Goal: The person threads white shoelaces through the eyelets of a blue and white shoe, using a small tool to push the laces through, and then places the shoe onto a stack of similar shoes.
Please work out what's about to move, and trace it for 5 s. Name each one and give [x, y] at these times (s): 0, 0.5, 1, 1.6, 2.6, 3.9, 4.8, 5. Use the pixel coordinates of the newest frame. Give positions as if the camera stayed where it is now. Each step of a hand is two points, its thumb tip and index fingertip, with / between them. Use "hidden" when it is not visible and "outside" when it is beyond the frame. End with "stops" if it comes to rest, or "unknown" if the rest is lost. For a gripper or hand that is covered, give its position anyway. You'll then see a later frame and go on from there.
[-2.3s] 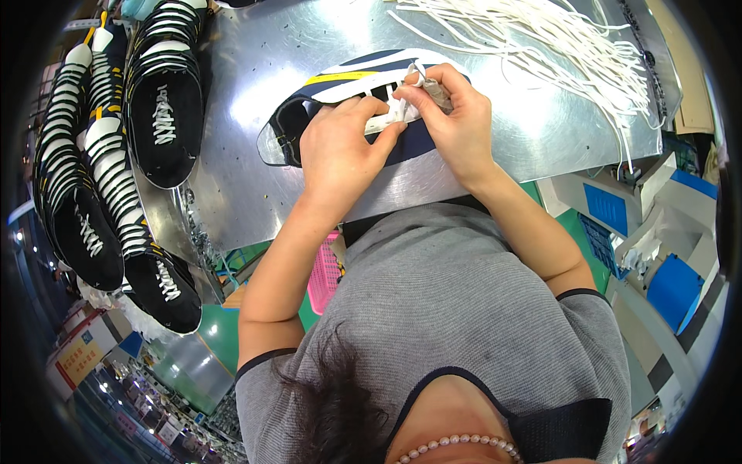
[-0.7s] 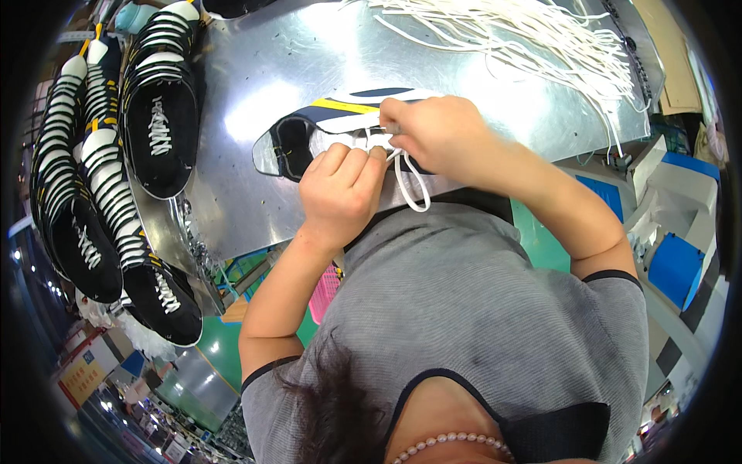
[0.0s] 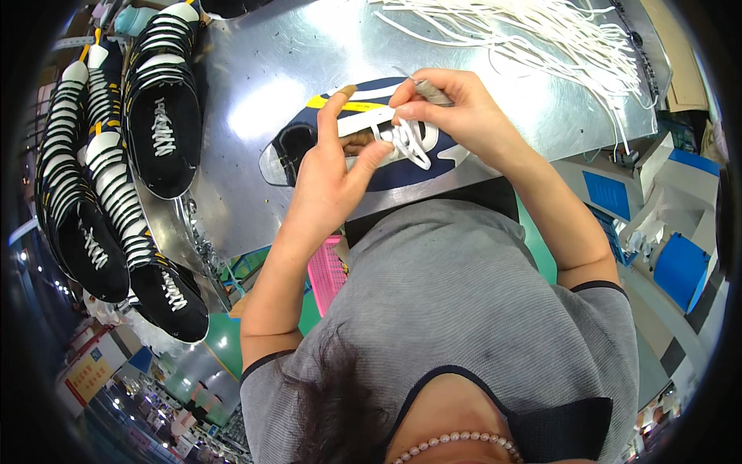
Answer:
navy and white shoe upper: [365, 133] [358, 135] [364, 131] [368, 125] [370, 122] [360, 121] stops
white shoelace: [408, 142] [400, 136] [401, 138] [398, 126] [377, 137] [376, 115] [369, 117] [367, 112]
small awl tool: [430, 92] [409, 92] [442, 114] [434, 86] [410, 199] [415, 122] stops
left hand: [387, 139]/[353, 101] [389, 122]/[358, 97] [386, 125]/[358, 98] [372, 128]/[347, 93] [357, 104]/[355, 90] [376, 146]/[357, 136] [382, 155]/[361, 141] [379, 149]/[363, 137]
right hand: [400, 113]/[395, 108] [392, 98]/[391, 88] [413, 116]/[417, 116] [417, 100]/[414, 86] [395, 195]/[381, 191] [385, 125]/[391, 119] [377, 130]/[380, 129] [379, 126]/[387, 122]

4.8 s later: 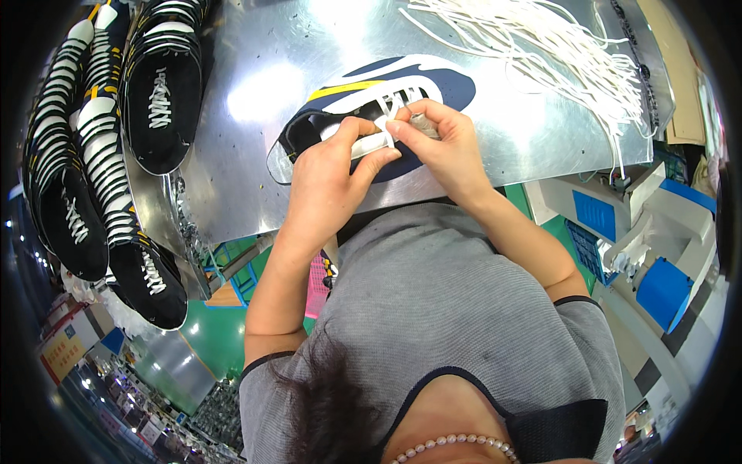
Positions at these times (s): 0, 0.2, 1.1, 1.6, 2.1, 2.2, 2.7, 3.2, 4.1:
navy and white shoe upper: [369, 116] [370, 112] [381, 120] [392, 126] [391, 130] [390, 132] [399, 124] [384, 121] [385, 118]
white shoelace: [394, 110] [394, 105] [426, 122] [426, 122] [426, 122] [426, 122] [426, 122] [432, 118] [419, 115]
small awl tool: [424, 125] [426, 124] [439, 93] [445, 77] [438, 97] [438, 102] [476, 109] [479, 86] [426, 144]
left hand: [392, 152]/[372, 135] [388, 145]/[374, 131] [388, 158]/[373, 124] [389, 182]/[375, 151] [382, 138]/[362, 129] [383, 135]/[356, 123] [388, 118]/[375, 79] [349, 167]/[316, 141] [392, 138]/[389, 111]
right hand: [391, 126]/[393, 125] [395, 122]/[401, 119] [460, 137]/[463, 134] [430, 75]/[432, 69] [432, 105]/[432, 96] [435, 107]/[437, 99] [462, 116]/[464, 112] [465, 90]/[462, 79] [426, 152]/[420, 140]

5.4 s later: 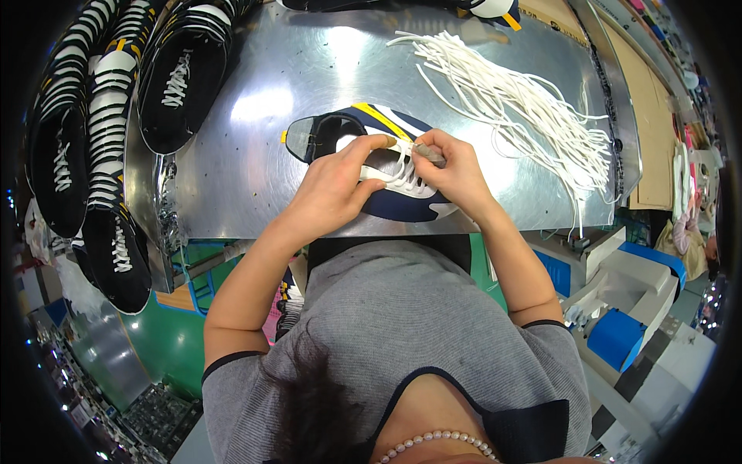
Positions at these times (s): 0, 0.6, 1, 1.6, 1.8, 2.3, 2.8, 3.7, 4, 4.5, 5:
navy and white shoe upper: [377, 160] [380, 161] [378, 162] [203, 123] [169, 118] [176, 95] stops
white shoelace: [406, 172] [408, 164] [408, 167] [211, 124] [166, 119] [174, 94] stops
small awl tool: [428, 152] [415, 191] [450, 170] [419, 135] [423, 135] hidden hidden hidden hidden [448, 142] [438, 149]
stack of nested shoe uppers: [400, 7] [400, 7] [400, 7] [400, 7] [400, 7] outside outside [398, 4] stops
white shoelace: hidden hidden hidden hidden hidden hidden hidden [557, 61] [502, 112] [425, 183] [413, 177]
left hand: [381, 182]/[388, 141] [380, 182]/[392, 136] [371, 179]/[377, 140] [242, 156]/[235, 136] [198, 90]/[193, 79] outside [379, 19]/[373, 8] [260, 147]/[300, 126] [258, 146]/[253, 123] [348, 138]/[332, 136] [377, 116]/[407, 138]
right hand: [414, 160]/[414, 154] [416, 197]/[410, 185] [430, 176]/[433, 166] [409, 136]/[399, 142] [417, 134]/[410, 139] outside outside [567, 29]/[560, 25] unknown

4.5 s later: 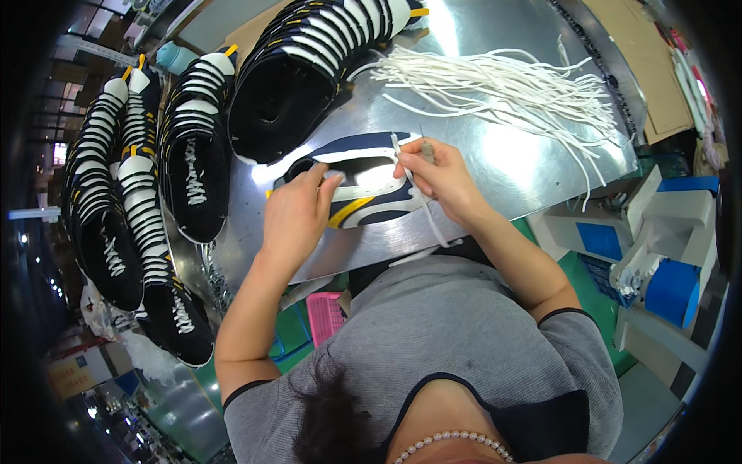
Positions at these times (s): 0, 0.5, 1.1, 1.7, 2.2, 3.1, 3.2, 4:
small awl tool: [427, 153] [418, 163] [398, 188] [414, 164] [426, 147] hidden hidden [396, 149]
navy and white shoe upper: [354, 180] [365, 175] [352, 183] [354, 220] [346, 189] [253, 124] [255, 125] [351, 191]
white shoelace: [420, 197] [406, 195] [394, 212] [405, 230] [385, 218] [353, 173] [360, 164] [386, 177]
left hand: [338, 180]/[327, 181] [351, 155]/[393, 162] [367, 180]/[378, 175] [389, 198]/[387, 181] [365, 185]/[360, 169] [274, 140]/[262, 129] [266, 136]/[255, 125] [381, 182]/[370, 186]
right hand: [404, 156]/[400, 157] [392, 168]/[391, 175] [391, 199]/[396, 190] [401, 180]/[405, 168] [400, 173]/[409, 144] [444, 267]/[450, 258] [453, 266]/[458, 256] [378, 158]/[380, 142]

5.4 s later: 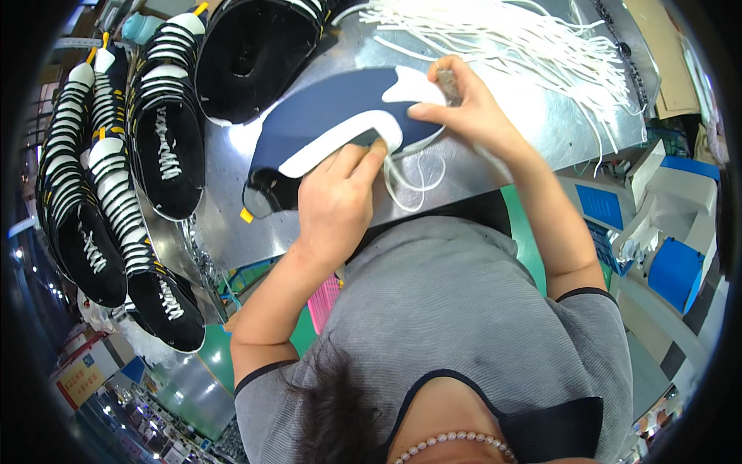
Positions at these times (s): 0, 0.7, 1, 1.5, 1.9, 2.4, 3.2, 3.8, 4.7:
small awl tool: [448, 86] [444, 90] [446, 94] [453, 96] [488, 86] [485, 89] [426, 88] [416, 103] hidden
navy and white shoe upper: [342, 128] [351, 150] [356, 150] [357, 133] [386, 131] [392, 126] [374, 109] [367, 121] [364, 126]
white shoelace: [412, 183] [418, 197] [417, 193] [412, 185] [261, 175] [252, 144] [413, 114] [409, 138] [408, 156]
left hand: [366, 171]/[380, 147] [389, 159]/[386, 169] [352, 138]/[351, 135] [320, 140]/[318, 140] [144, 236]/[141, 239] [143, 174]/[139, 173] [393, 96]/[390, 85] [389, 110]/[390, 116] [388, 126]/[385, 118]
right hand: [413, 110]/[434, 83] [407, 109]/[423, 90] [414, 108]/[426, 94] [418, 107]/[428, 94] [458, 93]/[465, 85] [457, 95]/[464, 89] [398, 96]/[393, 92] [396, 114]/[402, 88] [402, 120]/[409, 111]

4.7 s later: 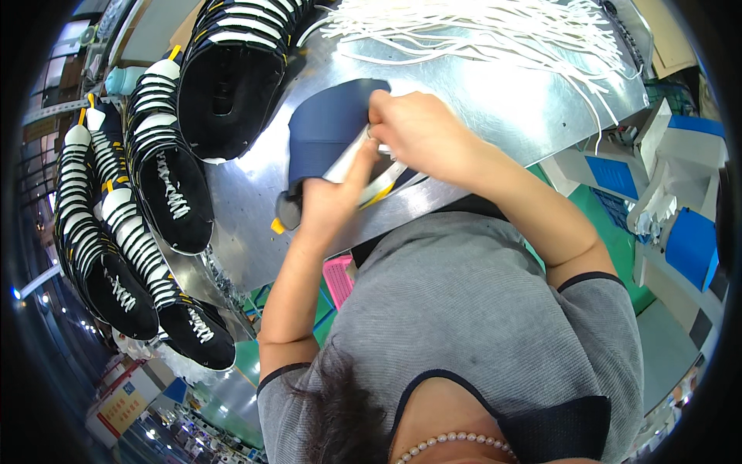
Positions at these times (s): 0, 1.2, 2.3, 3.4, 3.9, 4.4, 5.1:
small awl tool: hidden hidden hidden [383, 100] [368, 117] [390, 147] hidden
navy and white shoe upper: [342, 145] [357, 161] [354, 156] [367, 167] [357, 169] [360, 159] [364, 145]
white shoelace: [388, 168] [353, 163] [370, 149] [396, 157] [398, 164] [380, 176] [379, 159]
left hand: [365, 141]/[362, 132] [298, 220]/[286, 214] [378, 188]/[373, 181] [375, 192]/[343, 158] [363, 154]/[330, 135] [363, 162]/[329, 147] [343, 174]/[313, 147]
right hand: [379, 132]/[385, 121] [377, 84]/[377, 72] [385, 172]/[394, 159] [358, 121]/[352, 108] [349, 141]/[353, 136] [386, 153]/[392, 143] [402, 184]/[395, 153]

